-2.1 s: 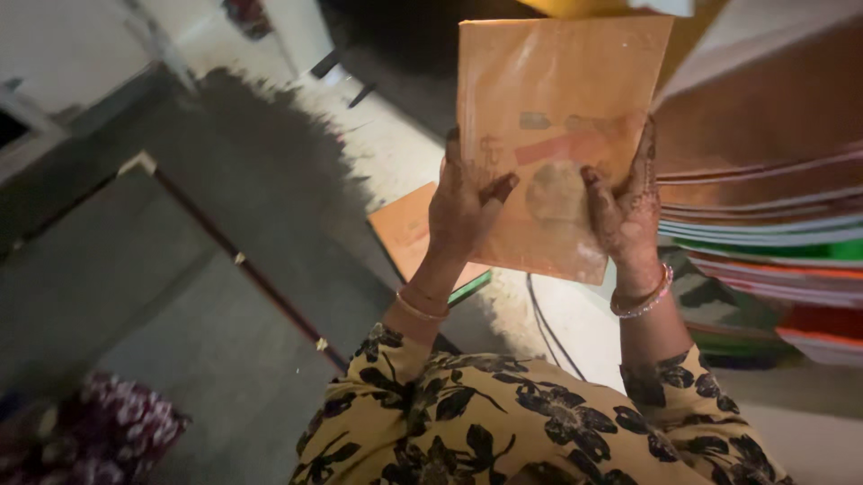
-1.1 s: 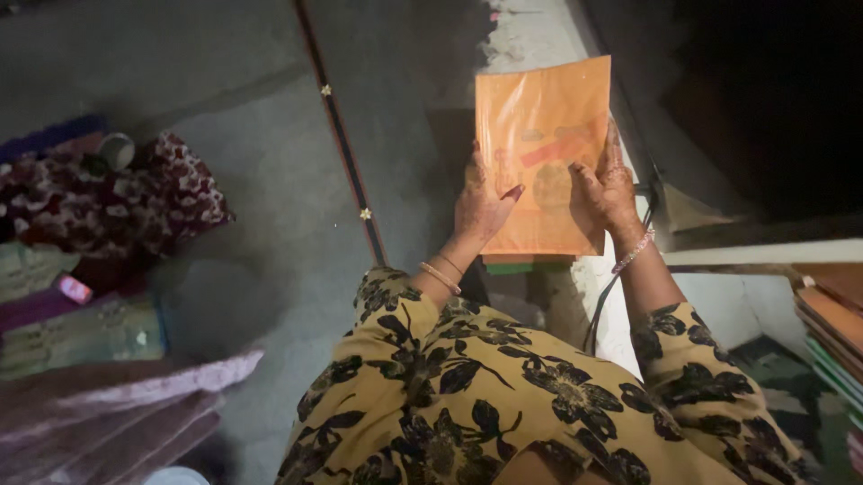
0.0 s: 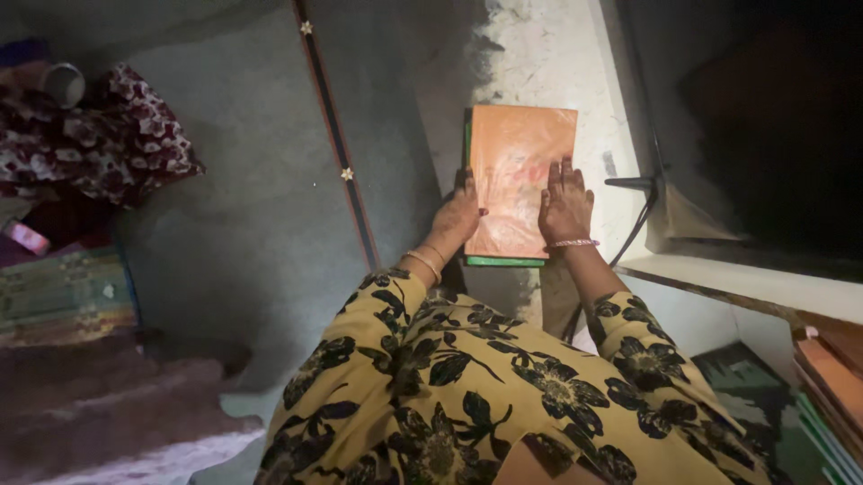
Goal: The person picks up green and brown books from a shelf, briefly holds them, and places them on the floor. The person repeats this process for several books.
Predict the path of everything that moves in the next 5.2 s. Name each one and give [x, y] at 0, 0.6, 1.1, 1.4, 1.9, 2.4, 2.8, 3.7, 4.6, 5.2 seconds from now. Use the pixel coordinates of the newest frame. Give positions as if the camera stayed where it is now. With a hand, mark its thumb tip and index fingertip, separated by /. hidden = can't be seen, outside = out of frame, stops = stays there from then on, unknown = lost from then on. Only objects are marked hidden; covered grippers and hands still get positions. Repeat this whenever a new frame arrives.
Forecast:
brown-covered Physical Science book: [842, 348] [842, 348] outside outside outside outside outside outside outside outside
left hand: [486, 211]/[466, 171] [594, 187]/[598, 169] outside outside outside outside outside outside outside [800, 283]/[771, 259]
right hand: [545, 193]/[555, 161] [608, 200]/[681, 167] outside outside outside outside outside outside outside outside

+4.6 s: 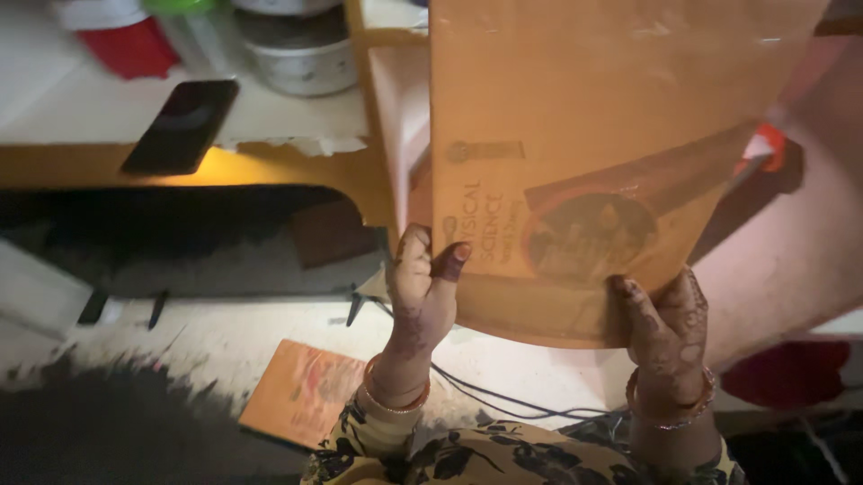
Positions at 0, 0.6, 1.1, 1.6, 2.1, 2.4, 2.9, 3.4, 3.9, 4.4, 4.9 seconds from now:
brown-covered Physical Science book: [593, 162] [353, 212] [238, 343] [259, 400] [298, 403] [299, 401] [280, 399] stops
brown-covered Biology book: [503, 262] [503, 262] [503, 262] [503, 262] [503, 262] [503, 262] [503, 262] [503, 262] [472, 166] [479, 174] [488, 168]
left hand: [466, 246]/[449, 251] [290, 323]/[278, 329] [226, 419]/[222, 426] [278, 451]/[270, 457] [321, 456]/[297, 458] [319, 450]/[287, 452] [347, 378]/[332, 369] [417, 302]/[412, 293] [444, 240]/[437, 230] [471, 187]/[444, 160] [481, 172]/[450, 152]
right hand: [627, 281]/[641, 240] [449, 277]/[443, 250] [326, 337]/[324, 328] [305, 383]/[309, 377] [340, 385]/[351, 371] [353, 385]/[361, 366] [384, 339]/[369, 299] [428, 299]/[419, 278] [467, 279]/[480, 230] [490, 271]/[552, 227] [494, 266]/[551, 220]

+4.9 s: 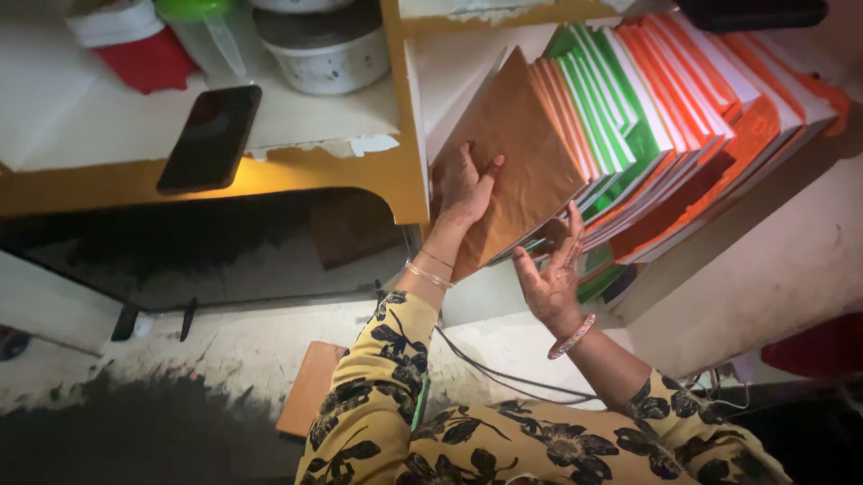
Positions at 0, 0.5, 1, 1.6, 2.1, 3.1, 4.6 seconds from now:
brown-covered Biology book: [507, 162] [513, 179] [602, 181] [603, 194] [478, 211] [216, 388] [293, 405]
left hand: [500, 164]/[469, 147] [511, 169]/[481, 149] [528, 175]/[499, 136] [505, 226]/[478, 171] [402, 264]/[358, 220] [224, 427]/[157, 420] [320, 421]/[290, 426]
right hand: [518, 258]/[574, 209] [516, 267]/[543, 242] [635, 232]/[694, 197] [674, 218]/[717, 164] [537, 216]/[552, 161] [305, 318]/[308, 279] [363, 358]/[347, 336]

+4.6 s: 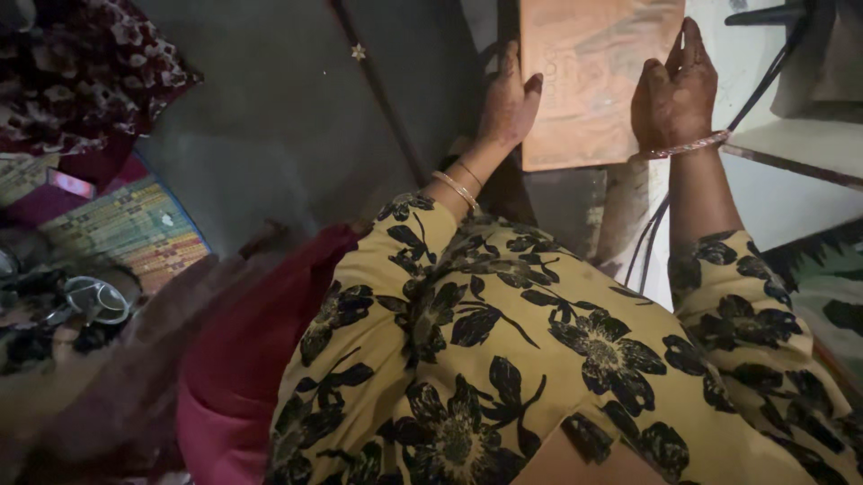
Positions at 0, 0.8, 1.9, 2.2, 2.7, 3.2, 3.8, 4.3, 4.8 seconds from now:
brown-covered Biology book: [593, 74] [604, 109] stops
left hand: [539, 76]/[511, 40] [533, 74]/[525, 44] outside outside outside outside outside outside [740, 100]/[766, 36]
right hand: [652, 73]/[680, 21] [684, 125]/[726, 78] outside outside outside outside outside outside outside

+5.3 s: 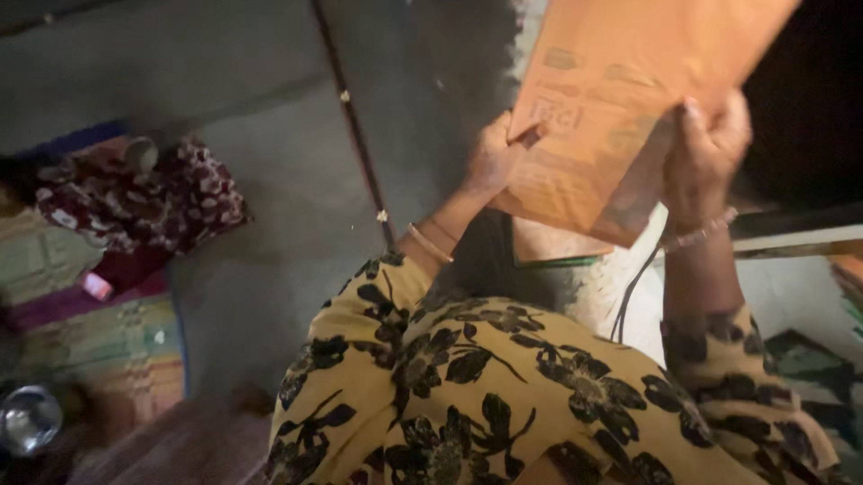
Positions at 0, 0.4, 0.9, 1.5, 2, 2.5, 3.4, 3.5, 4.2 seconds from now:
brown-covered Hindi book with boxed title: [620, 101] [543, 130] [538, 126] [537, 141] stops
left hand: [548, 126]/[534, 120] [506, 158]/[494, 166] [507, 171]/[496, 175] [518, 180]/[498, 191] [780, 250]/[770, 238] outside [862, 196]/outside outside [854, 273]/outside
right hand: [688, 102]/[696, 87] [588, 133]/[590, 119] [588, 130]/[589, 118] [601, 166]/[625, 137] [841, 278]/outside outside outside outside outside

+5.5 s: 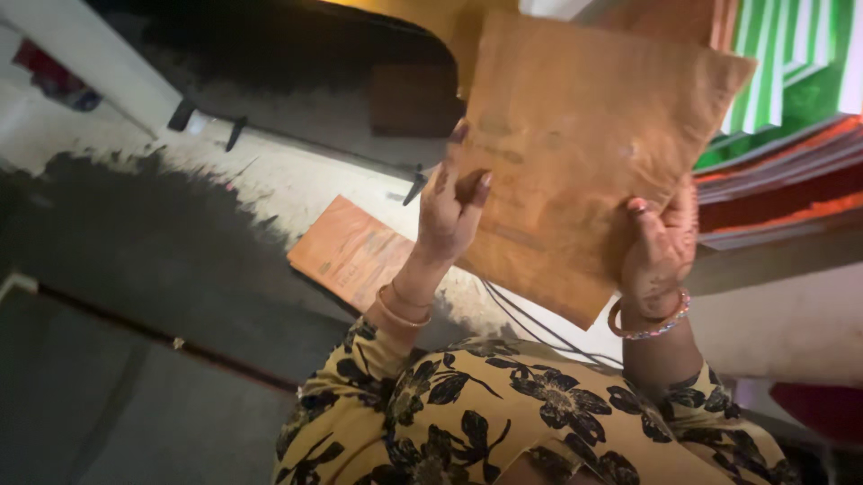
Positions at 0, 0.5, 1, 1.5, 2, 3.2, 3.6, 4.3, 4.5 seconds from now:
worn brown-covered book: [587, 162] [441, 207] [379, 242] [369, 259] [367, 242] [348, 239] stops
left hand: [489, 177]/[461, 126] [393, 229]/[353, 200] [356, 267]/[320, 253] [351, 281]/[326, 270] [365, 275]/[333, 264] [369, 243]/[347, 223] [401, 243]/[388, 216] [520, 231]/[521, 205] [551, 195]/[554, 166]
right hand: [638, 207]/[677, 151] [501, 208]/[497, 173] [415, 213]/[406, 202] [418, 248]/[412, 238] [427, 251]/[414, 225] [418, 257]/[413, 237] [445, 270]/[451, 230] [569, 235]/[674, 208] [594, 232]/[705, 194]

